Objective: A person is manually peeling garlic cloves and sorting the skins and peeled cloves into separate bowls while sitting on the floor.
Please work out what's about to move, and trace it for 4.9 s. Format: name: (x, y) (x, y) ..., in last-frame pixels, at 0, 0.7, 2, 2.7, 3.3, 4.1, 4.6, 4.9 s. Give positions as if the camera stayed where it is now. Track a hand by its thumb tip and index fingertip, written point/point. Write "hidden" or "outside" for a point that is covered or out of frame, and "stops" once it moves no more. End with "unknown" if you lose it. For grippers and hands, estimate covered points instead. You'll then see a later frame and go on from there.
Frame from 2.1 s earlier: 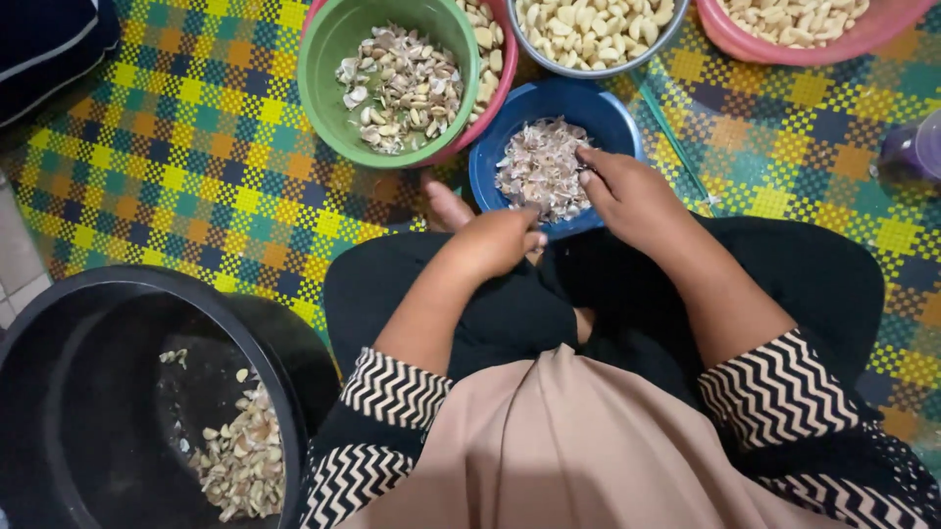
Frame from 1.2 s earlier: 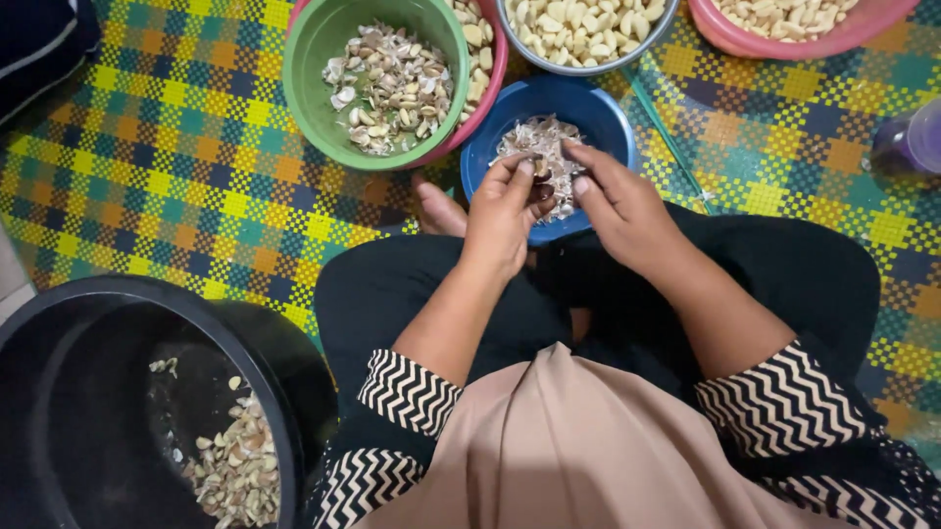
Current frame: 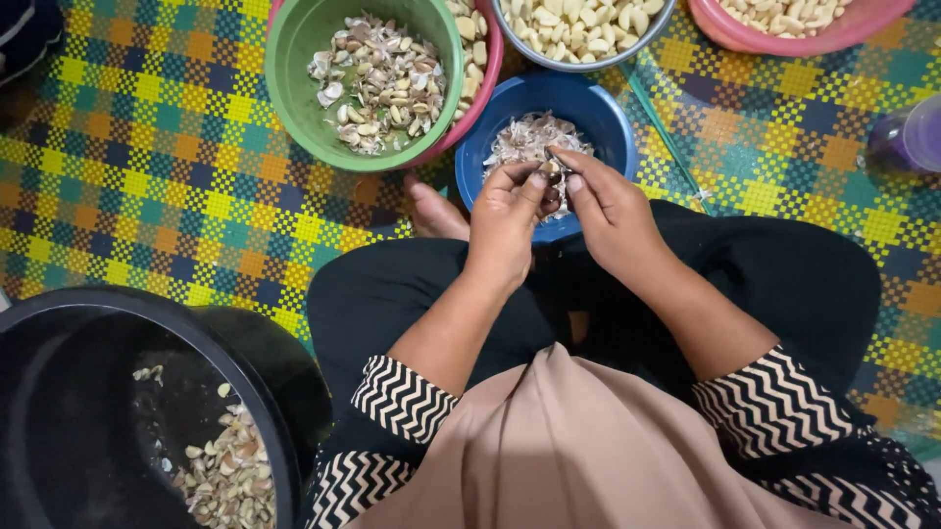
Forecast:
garlic clove: hidden hidden hidden hidden hidden hidden (424, 43) (529, 146)
small peeling knife: (562, 168) (568, 166) (570, 170) (585, 158) (573, 173) (559, 189) (570, 161) (578, 159)
left hand: (541, 173)/(539, 164) (560, 181)/(546, 160) (541, 175)/(536, 144) (532, 173)/(534, 146) (561, 52)/(541, 9) (364, 65)/(363, 29) (427, 42)/(418, 16) (533, 156)/(526, 132)
right hand: (572, 176)/(555, 150) (582, 179)/(565, 149) (577, 188)/(559, 159) (591, 171)/(573, 148) (564, 207)/(558, 164) (561, 203)/(554, 167) (569, 174)/(572, 163) (586, 167)/(570, 146)

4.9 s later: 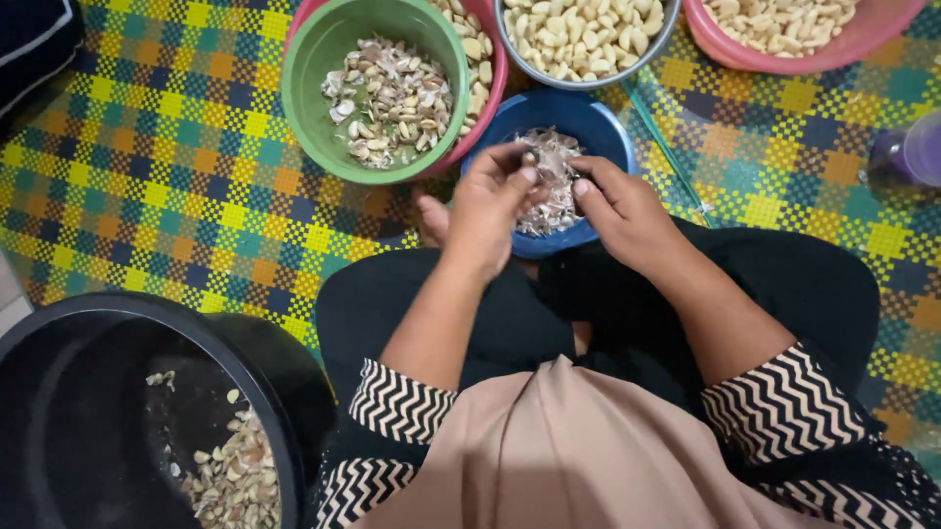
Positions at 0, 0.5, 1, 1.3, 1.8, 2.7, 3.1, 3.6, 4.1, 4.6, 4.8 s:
garlic clove: (528, 160) (552, 177) (550, 173) (542, 177) (554, 190) (545, 175) (550, 177) (549, 173) (552, 174) (536, 168) (534, 168)
small peeling knife: (575, 173) (567, 180) (572, 179) (578, 167) (588, 148) (564, 187) (569, 183) stops
left hand: (532, 171)/(525, 147) (547, 183)/(545, 160) (550, 184)/(544, 159) (536, 179)/(546, 170) (546, 188)/(552, 167) (541, 182)/(540, 153) (555, 188)/(546, 156) (550, 186)/(539, 159) (546, 185)/(539, 152) (530, 176)/(527, 154) (529, 174)/(525, 162)
right hand: (583, 181)/(567, 161) (574, 194)/(564, 158) (580, 183)/(564, 162) (567, 207)/(559, 182) (603, 159)/(591, 127) (566, 201)/(558, 171) (570, 193)/(562, 168) (578, 190)/(565, 171) (581, 186)/(566, 168) (579, 187)/(568, 163) (574, 193)/(570, 160)

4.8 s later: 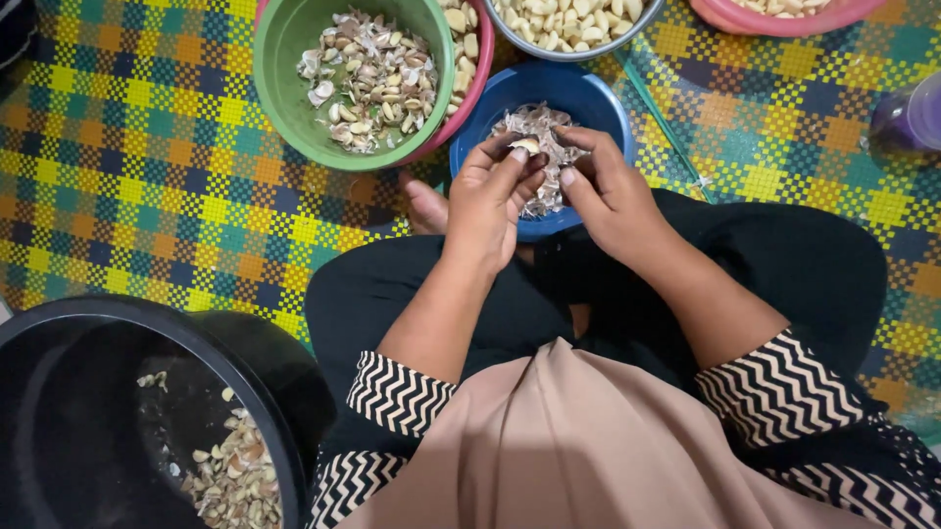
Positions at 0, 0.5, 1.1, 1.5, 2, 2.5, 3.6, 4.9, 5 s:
garlic clove: (526, 145) (531, 150) (536, 153) (534, 147) (528, 141) (545, 149) (536, 149) (543, 150) (545, 150)
left hand: (521, 152)/(517, 139) (528, 155)/(524, 145) (535, 165)/(528, 133) (537, 160)/(528, 131) (517, 150)/(522, 131) (543, 161)/(537, 133) (528, 155)/(529, 129) (541, 158)/(543, 130) (540, 160)/(542, 130)
right hand: (570, 171)/(564, 135) (561, 172)/(552, 142) (578, 155)/(567, 131) (587, 152)/(571, 127) (581, 164)/(572, 137) (573, 173)/(560, 144) (593, 159)/(573, 136) (573, 185)/(560, 151) (573, 181)/(560, 151)

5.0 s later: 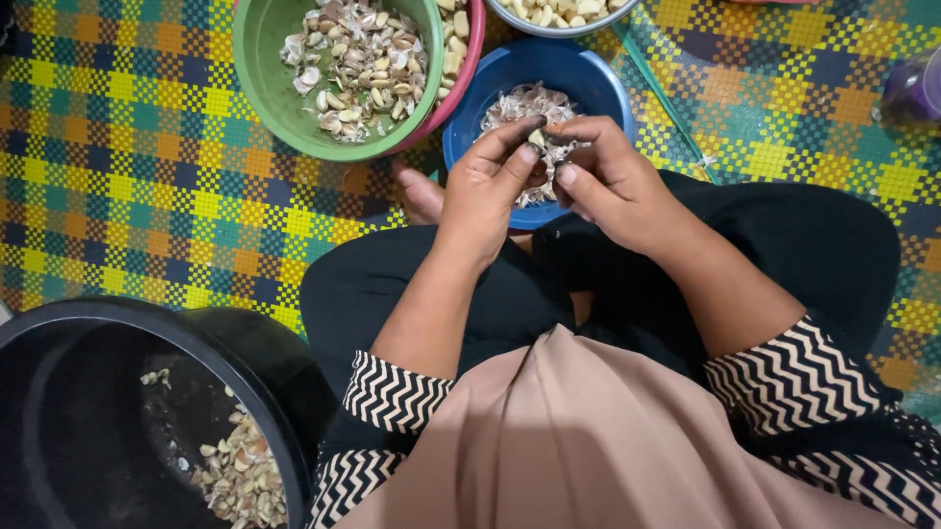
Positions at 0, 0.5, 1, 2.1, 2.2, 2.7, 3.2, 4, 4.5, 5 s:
left hand: (532, 148)/(534, 117) (533, 152)/(520, 117) (540, 157)/(530, 130) (532, 149)/(524, 124) (532, 147)/(524, 123) (530, 148)/(514, 107) outside (301, 93)/(312, 83) (318, 50)/(329, 6) (316, 41)/(304, 11)

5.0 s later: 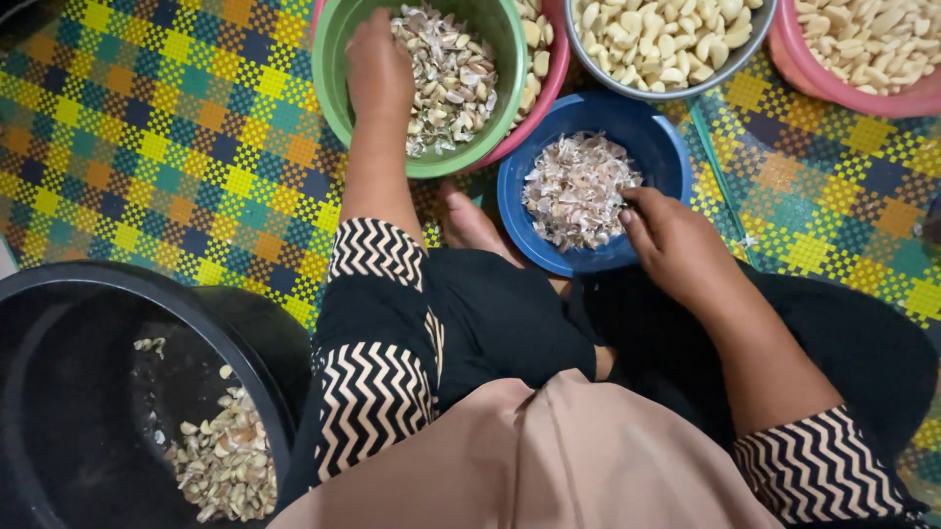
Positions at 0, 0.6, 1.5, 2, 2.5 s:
garlic clove: hidden (576, 152) (599, 191) (609, 199) (611, 208)
small peeling knife: (628, 206) (656, 194) (643, 208) (637, 217) (635, 225)
left hand: (392, 44)/(386, 13) (573, 164)/(572, 126) (592, 197)/(589, 172) (591, 196)/(591, 190) (595, 202)/(593, 198)
right hand: (623, 217)/(622, 196) (667, 212)/(653, 168) (649, 226)/(638, 190) (648, 228)/(634, 192) (642, 243)/(629, 210)

